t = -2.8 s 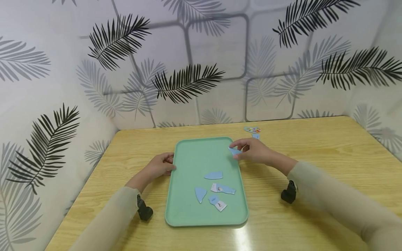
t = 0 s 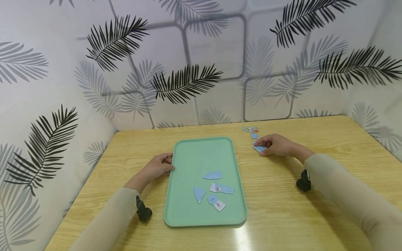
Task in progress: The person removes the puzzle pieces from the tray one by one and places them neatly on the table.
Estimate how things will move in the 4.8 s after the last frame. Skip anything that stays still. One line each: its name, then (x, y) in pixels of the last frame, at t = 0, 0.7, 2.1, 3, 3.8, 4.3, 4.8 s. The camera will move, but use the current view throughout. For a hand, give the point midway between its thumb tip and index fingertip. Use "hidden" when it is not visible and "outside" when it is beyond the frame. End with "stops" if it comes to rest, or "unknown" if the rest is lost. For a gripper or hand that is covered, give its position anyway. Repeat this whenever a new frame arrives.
right hand: (254, 148) (253, 148) (250, 144) (231, 152) (214, 166) (213, 172) (213, 173)

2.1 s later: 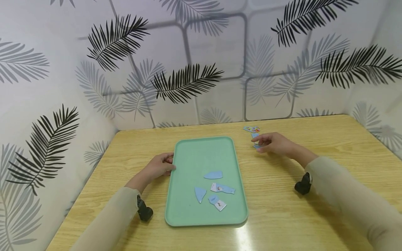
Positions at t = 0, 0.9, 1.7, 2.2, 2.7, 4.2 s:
light blue tapered curved puzzle piece: (214, 175) (214, 175) (214, 175) (214, 175) (214, 175) (219, 167)
right hand: (251, 144) (232, 152) (215, 166) (214, 171) (214, 172) (219, 165)

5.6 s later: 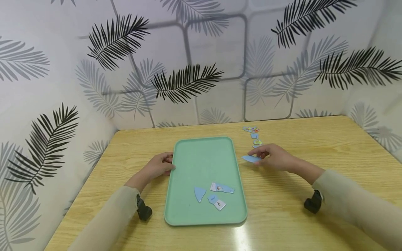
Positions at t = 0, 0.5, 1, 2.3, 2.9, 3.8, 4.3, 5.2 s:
light blue tapered curved puzzle piece: (252, 159) (258, 158) (261, 157) stops
right hand: (249, 157) (255, 156) (257, 155) (257, 155) (257, 155) (257, 154) (257, 151) (241, 160)

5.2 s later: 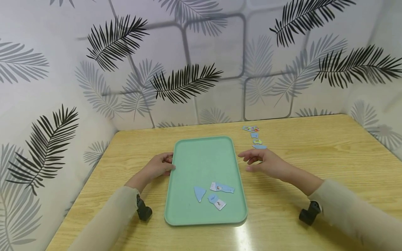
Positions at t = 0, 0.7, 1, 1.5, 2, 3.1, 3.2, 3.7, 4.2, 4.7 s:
long blue and white puzzle piece: (222, 188) (222, 188) (222, 188) (222, 188) (223, 187) (222, 186) (222, 185) (225, 179) (235, 172) (245, 168)
right hand: (240, 160) (226, 174) (224, 177) (221, 183) (220, 184) (221, 182) (221, 181) (224, 175) (233, 169) (242, 165)

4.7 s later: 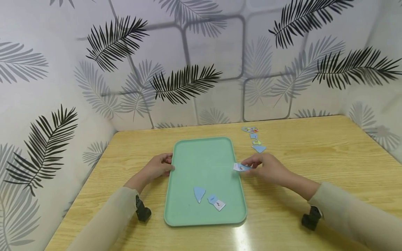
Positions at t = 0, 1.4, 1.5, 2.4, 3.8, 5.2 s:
long blue and white puzzle piece: (244, 168) (265, 164) stops
right hand: (241, 165) (260, 162) (261, 162) (260, 161) (259, 161) (244, 166)

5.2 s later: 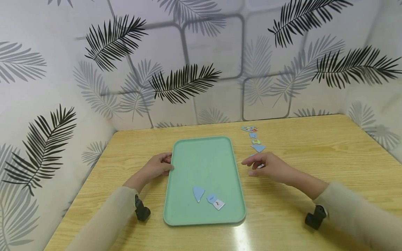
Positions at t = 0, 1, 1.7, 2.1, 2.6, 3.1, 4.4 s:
short blue and white puzzle piece with rounded end: (216, 202) (216, 202) (216, 202) (216, 202) (215, 202) (215, 199) (228, 187)
right hand: (243, 165) (218, 185) (213, 195) (214, 196) (213, 197) (213, 193) (226, 183)

